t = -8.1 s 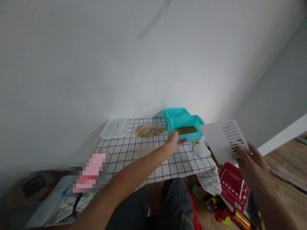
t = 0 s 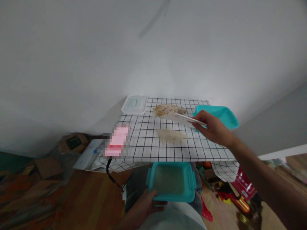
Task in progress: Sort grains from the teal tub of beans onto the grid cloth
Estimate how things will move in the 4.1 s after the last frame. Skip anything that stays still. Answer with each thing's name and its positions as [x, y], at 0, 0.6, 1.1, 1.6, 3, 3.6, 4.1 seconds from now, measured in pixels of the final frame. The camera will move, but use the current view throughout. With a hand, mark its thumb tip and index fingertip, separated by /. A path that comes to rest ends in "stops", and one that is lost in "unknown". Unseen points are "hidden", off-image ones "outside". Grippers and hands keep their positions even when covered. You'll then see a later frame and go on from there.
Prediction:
teal tub of white rice: [172, 181] [171, 181] [170, 178] [169, 176] [172, 171] stops
white slotted plastic scraper: [182, 119] [162, 123] [162, 123] [167, 124] [170, 124] [170, 143] [168, 139]
pile of white rice: [172, 136] [172, 136] [172, 136] [172, 136] [172, 136] [164, 140] [163, 143]
left hand: [159, 191]/[161, 190] [158, 189]/[159, 188] [157, 185]/[159, 184] [157, 182]/[158, 181] [162, 179]/[163, 178] [162, 176]/[165, 177] [163, 176]/[165, 176]
right hand: [195, 125]/[195, 122] [169, 125]/[168, 126] [168, 123]/[167, 125] [173, 126]/[171, 126] [175, 132]/[174, 130] [175, 148]/[175, 146] [171, 150]/[172, 145]

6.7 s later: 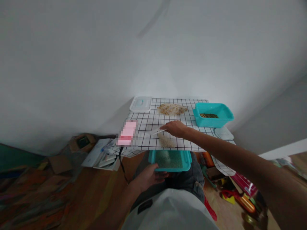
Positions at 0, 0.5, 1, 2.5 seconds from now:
teal tub of white rice: [170, 160] [169, 162] [169, 161] [178, 181]
white slotted plastic scraper: [156, 132] [163, 149] [162, 133] [214, 156]
pile of white rice: [165, 141] [170, 143] [176, 145] hidden
left hand: [161, 165]/[164, 167] [160, 167]/[163, 167] [160, 167]/[163, 168] [162, 185]/[165, 186]
right hand: [165, 130]/[161, 129] [176, 145]/[168, 145] [173, 133]/[167, 131] [224, 159]/[219, 161]

